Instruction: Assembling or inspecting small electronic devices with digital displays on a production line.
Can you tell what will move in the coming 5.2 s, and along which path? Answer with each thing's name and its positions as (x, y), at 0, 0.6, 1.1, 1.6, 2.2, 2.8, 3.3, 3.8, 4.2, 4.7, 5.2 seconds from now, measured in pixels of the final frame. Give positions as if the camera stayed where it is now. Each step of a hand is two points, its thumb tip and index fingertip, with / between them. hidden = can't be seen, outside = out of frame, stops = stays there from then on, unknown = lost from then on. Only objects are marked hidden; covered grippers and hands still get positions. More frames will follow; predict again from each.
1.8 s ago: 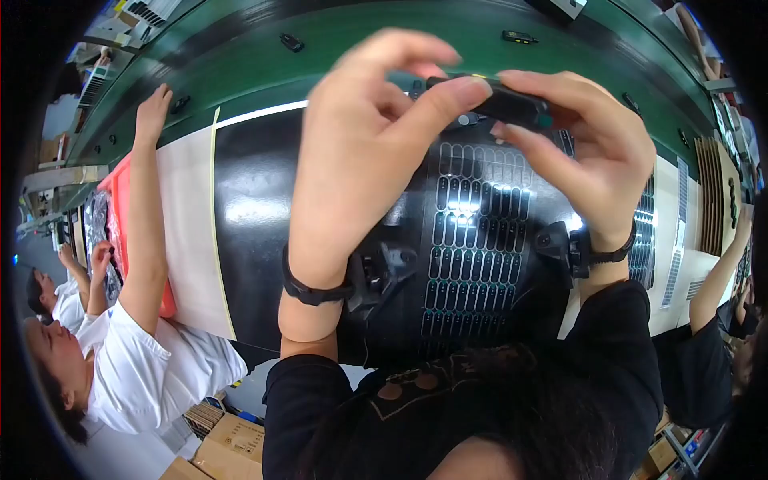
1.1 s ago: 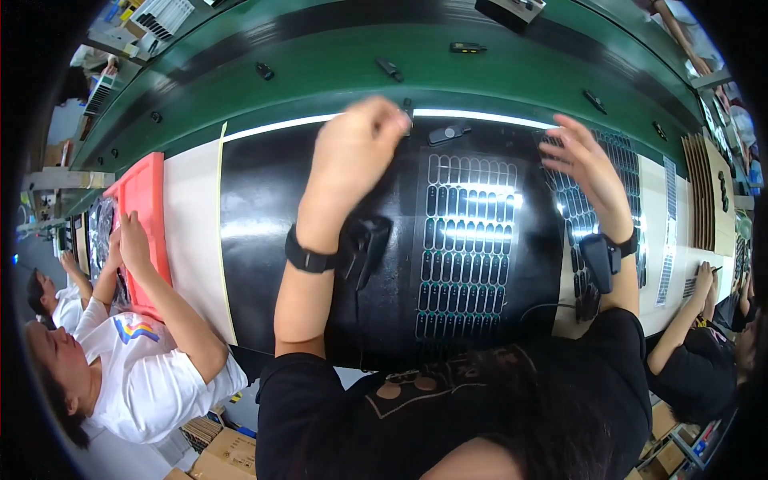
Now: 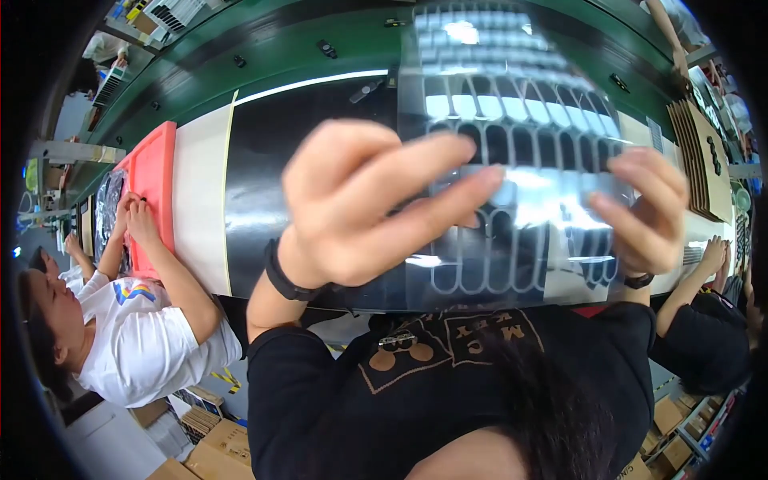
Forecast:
clear sheet of oval stickers: (516, 162) (468, 161) (472, 160) (471, 154) (474, 147) (493, 166) (477, 191) stops
small black electronic device: (395, 23) (395, 23) (395, 23) (395, 23) (290, 31) (321, 36) (357, 44) (401, 58) stops
small black electronic device: (538, 38) (538, 38) (538, 38) (538, 38) (538, 38) (406, 24) (409, 48) (413, 69) stops
small black electronic device: (619, 83) (619, 83) (619, 83) (619, 83) (619, 83) (619, 83) (619, 83) (619, 83) (450, 16) (413, 21) (398, 27)
black oval sticker with green tab: hidden hidden hidden hidden hidden hidden hidden hidden (421, 67) (406, 45) (416, 42)
left hand: (449, 175)/(459, 155) (444, 223)/(439, 222) (482, 273)/(480, 217) (432, 273)/(427, 210) (301, 31)/(292, 25) (413, 39)/(406, 29) (446, 82)/(448, 72) (455, 111)/(451, 103) (418, 71)/(420, 48) (389, 49)/(375, 18) (387, 41)/(367, 11)
right hand: (602, 197)/(600, 186) (500, 219)/(505, 215) (491, 218)/(507, 209) (508, 222)/(509, 209) (538, 86)/(535, 98) (527, 94)/(524, 99) (516, 96)/(523, 97) (464, 97)/(467, 77) (445, 23)/(454, 16) (431, 30)/(428, 12) (422, 64)/(416, 32)

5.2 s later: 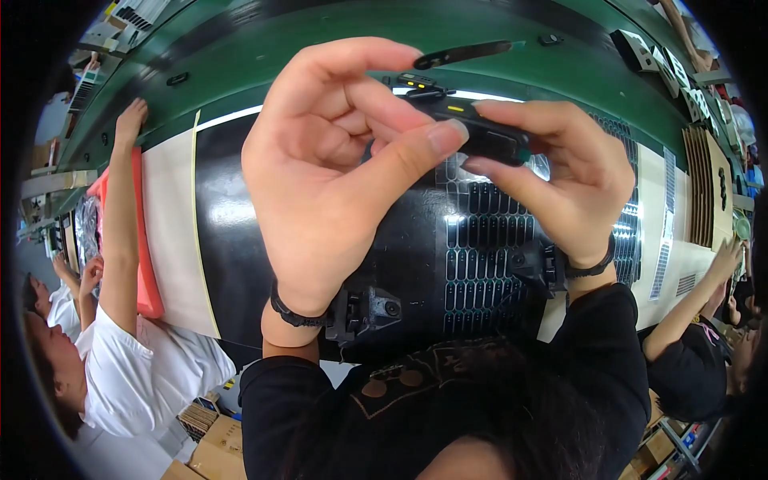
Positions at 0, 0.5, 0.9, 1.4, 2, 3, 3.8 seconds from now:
small black electronic device: (478, 130) (490, 140) (464, 121) outside stops
small black electronic device: (548, 40) (548, 40) (548, 40) (487, 21) (473, 132) (470, 129) (439, 81)
black oval sticker with green tab: (466, 53) (474, 63) (454, 77) (433, 92) (480, 131) (484, 131) hidden
left hand: (441, 138)/(403, 52) (451, 133)/(420, 53) (446, 113)/(411, 51) (421, 104)/(396, 88) (416, 121)/(408, 123) (423, 109)/(406, 127) (419, 84)/(406, 94)
right hand: (485, 168)/(490, 110) (490, 166)/(496, 111) (486, 117)/(468, 94) (486, 28)/(484, 11) (487, 148)/(486, 94) (485, 159)/(494, 102) (472, 61)/(462, 56)

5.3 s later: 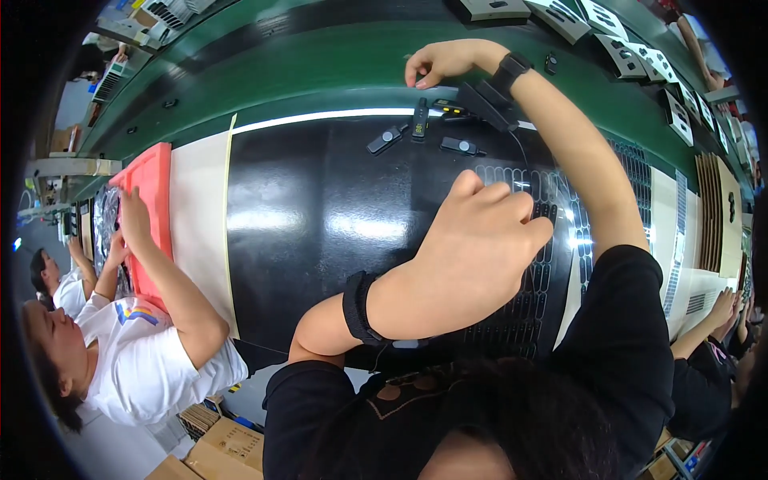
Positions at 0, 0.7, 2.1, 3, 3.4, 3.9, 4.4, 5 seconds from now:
small black electronic device: hidden hidden (457, 39) (522, 147) (521, 137) (539, 192) stops
black oval sticker with green tab: hidden hidden hidden (537, 154) (545, 151) (539, 154) (564, 167) (568, 203)
black oval sticker with green tab: hidden hidden hidden (489, 197) (485, 200) (498, 193) (517, 201) (507, 222)
left hand: (521, 245)/(524, 246) (518, 236)/(522, 237) (524, 238)/(511, 233) (488, 139)/(484, 138) (501, 129)/(491, 132) (520, 142)/(509, 139) (539, 153)/(527, 144) (525, 181)/(515, 186)
right hand: (418, 92)/(411, 85) (465, 84)/(460, 78) (453, 55)/(442, 38) (528, 177)/(559, 137) (535, 150)/(552, 111) (528, 169)/(522, 128) (565, 189)/(574, 159) (577, 223)/(598, 190)

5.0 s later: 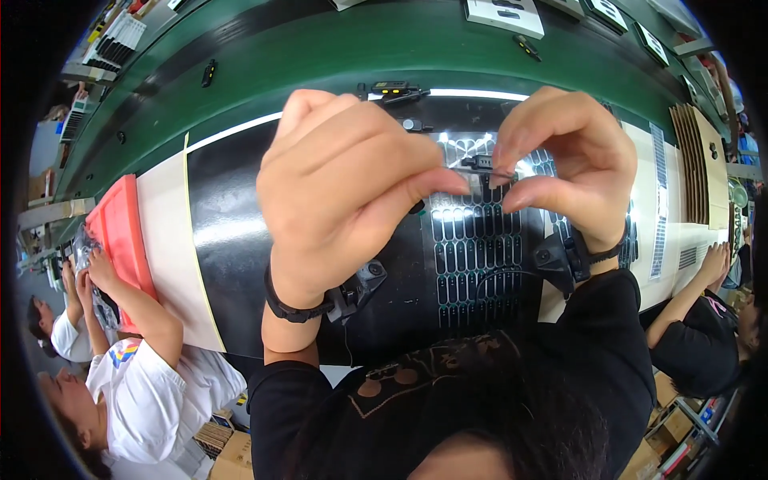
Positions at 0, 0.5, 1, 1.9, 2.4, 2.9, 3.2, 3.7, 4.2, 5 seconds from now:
small black electronic device: (482, 163) (482, 163) (482, 163) (482, 163) (482, 163) (482, 163) (487, 151) (497, 125) (493, 116) (479, 135)
small black electronic device: (528, 48) (501, 37) (465, 28) (418, 119) (422, 126) (430, 50) (430, 58) stops
black oval sticker with green tab: (480, 173) (451, 188) (407, 200) stops
black oval sticker with green tab: (416, 206) (434, 194) (444, 187) stops
black oval sticker with green tab: hidden hidden hidden hidden hidden hidden hidden hidden (511, 170) (492, 139)
left hand: (429, 155)/(413, 164) (445, 180)/(418, 172) (405, 148)/(397, 137) (381, 123)/(353, 106) (394, 121)/(377, 102) (416, 99)/(400, 99) (468, 188)/(466, 172) (502, 181)/(501, 173) (490, 164)/(489, 121) (445, 133)/(404, 56)
right hand: (505, 195)/(524, 150) (502, 50)/(508, 41) (459, 34)/(464, 24) (440, 145)/(437, 94) (439, 144)/(435, 95) (450, 42)/(448, 31) (482, 147)/(478, 131) (496, 129)/(499, 115) (499, 116)/(479, 98) (487, 158)/(482, 105)

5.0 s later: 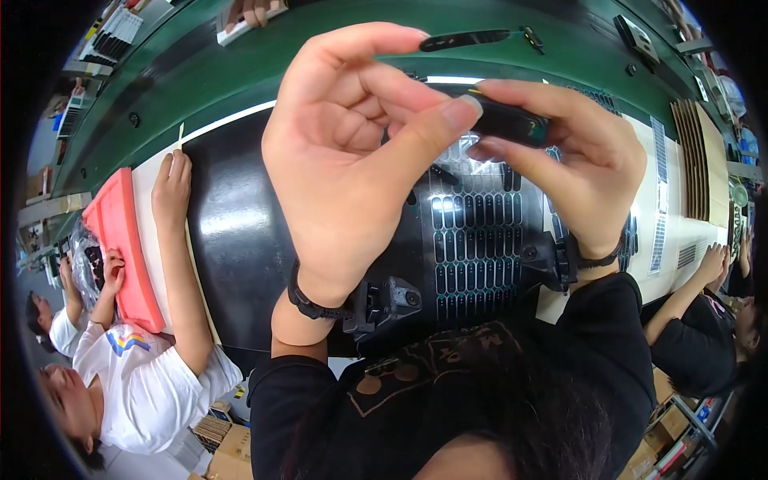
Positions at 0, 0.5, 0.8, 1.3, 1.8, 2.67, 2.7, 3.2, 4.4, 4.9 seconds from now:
small black electronic device: (498, 118) (504, 117) (510, 121) (473, 117) (205, 69) stops
small black electronic device: (532, 40) (532, 40) (532, 40) (532, 40) (426, 16) (473, 103) (478, 102) (492, 108) (449, 89) (404, 10)
small black electronic device: (631, 70) (631, 70) (631, 70) (631, 70) (631, 70) (631, 70) (631, 70) (631, 70) (631, 70) (457, 6)
black oval sticker with green tab: (466, 40) (477, 41) (484, 42) (439, 24) (322, 64) (472, 111) (477, 110) (491, 116) hidden hidden
right hand: (498, 146)/(494, 88) (495, 146)/(490, 90) (498, 145)/(493, 89) (481, 134)/(462, 86) (410, 15)/outside (461, 136)/(457, 64) (463, 136)/(460, 65) (470, 137)/(471, 69) (453, 88)/(428, 55) (453, 17)/(455, 3)

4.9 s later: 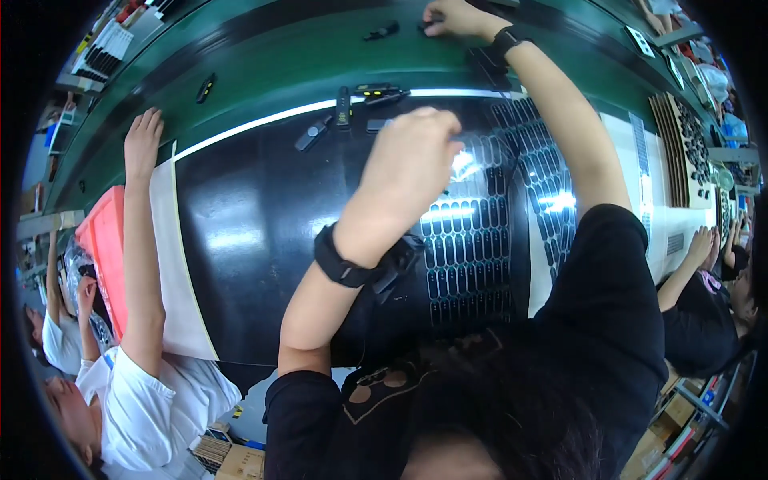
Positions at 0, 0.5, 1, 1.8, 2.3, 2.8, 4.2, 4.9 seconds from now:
small black electronic device: (430, 24) (494, 124) (432, 95) (383, 111) (325, 111) (222, 54) hidden hidden
small black electronic device: hidden (470, 2) (470, 2) (470, 2) (470, 2) (347, 8) (379, 103) (267, 92)
black oval sticker with green tab: hidden hidden (436, 140) (429, 121) (373, 111) hidden hidden hidden
black oval sticker with green tab: hidden hidden (396, 179) (381, 164) (334, 169) (248, 111) (353, 111) hidden
left hand: (457, 141)/(447, 131) (504, 175)/(506, 168) (389, 136)/(376, 96) (368, 118)/(348, 85) (352, 113)/(338, 94) (235, 111)/(221, 92) (302, 114)/(280, 81) (288, 194)/(289, 173)
right hand: (427, 35)/(429, 21) (488, 112)/(477, 127) (449, 128)/(445, 74) (429, 149)/(434, 94) (382, 107)/(380, 76) (333, 19)/(348, 3) (370, 129)/(344, 78) (287, 65)/(311, 50)

